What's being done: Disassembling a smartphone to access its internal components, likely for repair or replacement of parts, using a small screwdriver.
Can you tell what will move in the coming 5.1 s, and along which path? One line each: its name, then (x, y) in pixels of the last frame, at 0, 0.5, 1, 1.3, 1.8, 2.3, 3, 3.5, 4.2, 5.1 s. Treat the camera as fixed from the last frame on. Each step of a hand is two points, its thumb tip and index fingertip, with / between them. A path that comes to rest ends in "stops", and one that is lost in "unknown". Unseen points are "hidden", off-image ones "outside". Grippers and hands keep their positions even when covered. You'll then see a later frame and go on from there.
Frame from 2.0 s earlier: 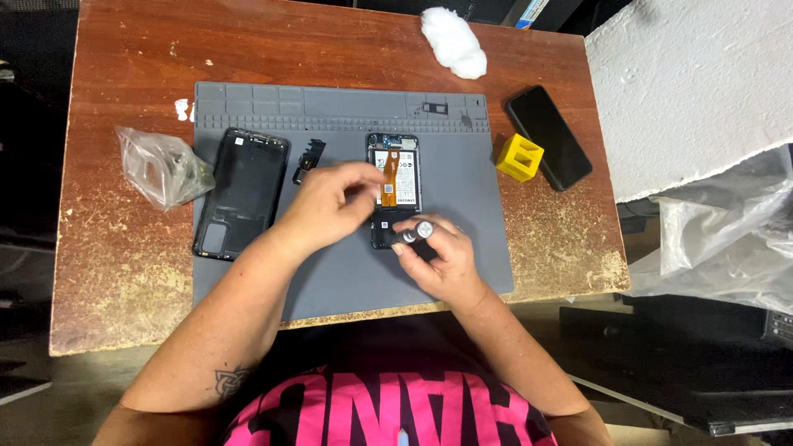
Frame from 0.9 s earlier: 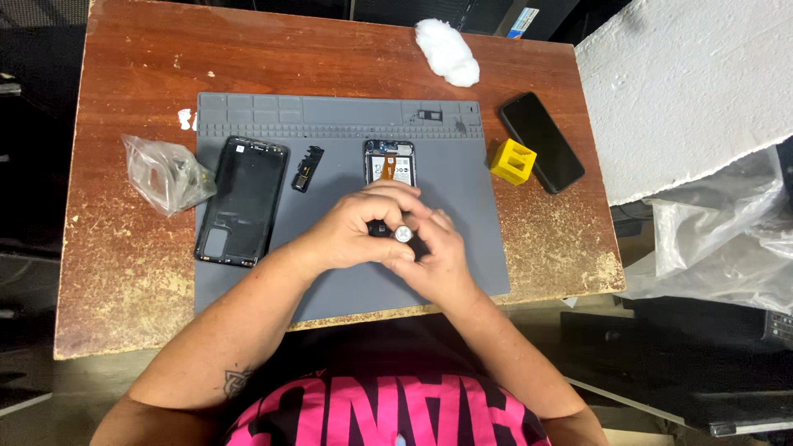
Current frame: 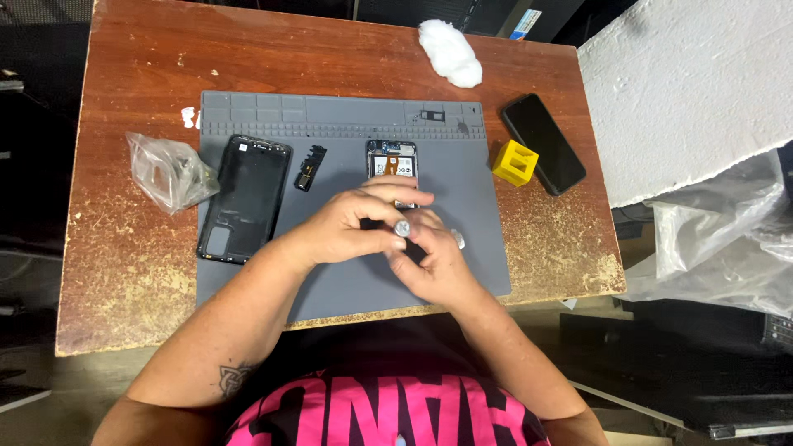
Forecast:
small metal precision screwdriver: (403, 229) (402, 223) (389, 221) (411, 221) (426, 226) (439, 226) (434, 229) (433, 227) (437, 228) (416, 233)
left hand: (405, 247)/(409, 236) (411, 243)/(403, 231) (416, 251)/(412, 227) (398, 215)/(410, 193) (384, 233)/(398, 224) (385, 218)/(389, 217) (377, 123)/(377, 121) (379, 122)/(380, 122) (376, 137)/(378, 134) (366, 235)/(386, 233)
right hand: (380, 247)/(389, 237) (390, 247)/(394, 236) (388, 244)/(395, 234) (391, 241)/(406, 232) (403, 237)/(412, 220) (417, 231)/(429, 214) (409, 232)/(422, 219) (408, 231)/(422, 216) (413, 230)/(420, 218) (394, 239)/(397, 229)

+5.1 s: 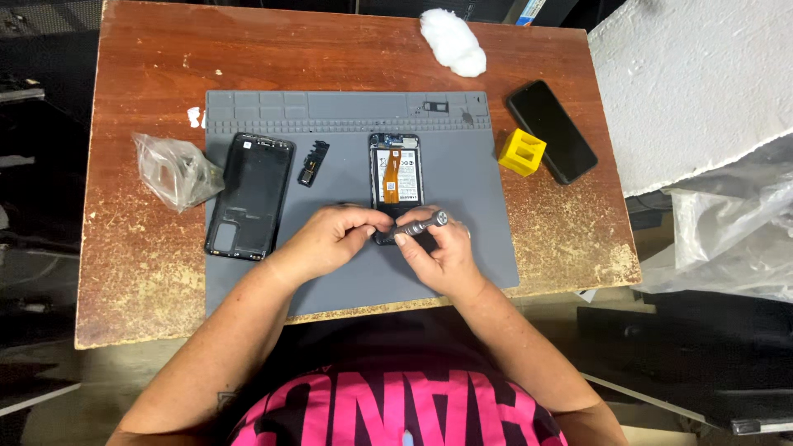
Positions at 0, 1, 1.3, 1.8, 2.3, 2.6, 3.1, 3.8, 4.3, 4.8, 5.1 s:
small metal precision screwdriver: (419, 225) (399, 214) (394, 213) (399, 215) (395, 216) (389, 215) (387, 214) (401, 215) (433, 206) (465, 201) (465, 207)
left hand: (371, 228)/(390, 226) (400, 227)/(409, 216) (405, 236)/(389, 220) (396, 228)/(395, 221) (401, 229)/(405, 223) (406, 242)/(396, 221) (402, 243)/(395, 224) (389, 215)/(395, 192) (397, 234)/(397, 221) (376, 136)/(376, 133) (404, 110)/(406, 108)
right hand: (397, 232)/(399, 222) (379, 238)/(389, 229) (374, 240)/(394, 225) (376, 240)/(386, 230) (373, 238)/(378, 228) (374, 234)/(386, 225) (378, 239)/(390, 226) (382, 236)/(388, 223) (406, 218)/(412, 195) (444, 205)/(453, 190) (437, 205)/(449, 191)

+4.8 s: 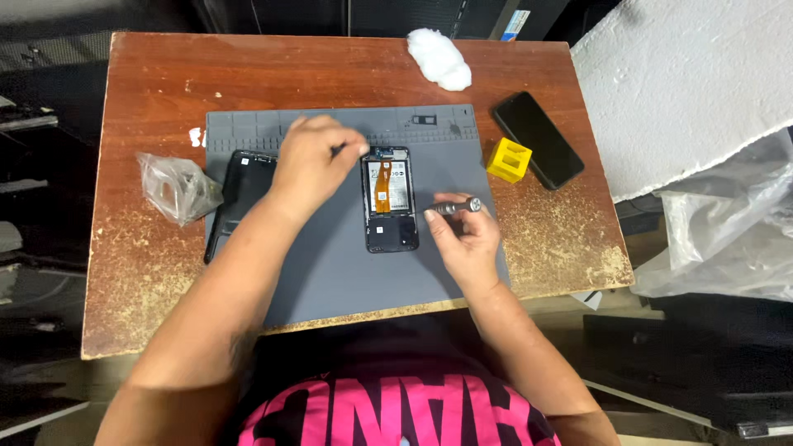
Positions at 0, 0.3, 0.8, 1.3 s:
small metal precision screwdriver: (451, 207) (451, 213) (450, 211) (468, 203)
left hand: (365, 149)/(364, 146) (393, 124)/(395, 122) (366, 132)/(369, 129) (358, 140)/(363, 137)
right hand: (431, 212)/(438, 197) (424, 212)/(435, 199) (426, 211)/(435, 197) (446, 205)/(441, 201)

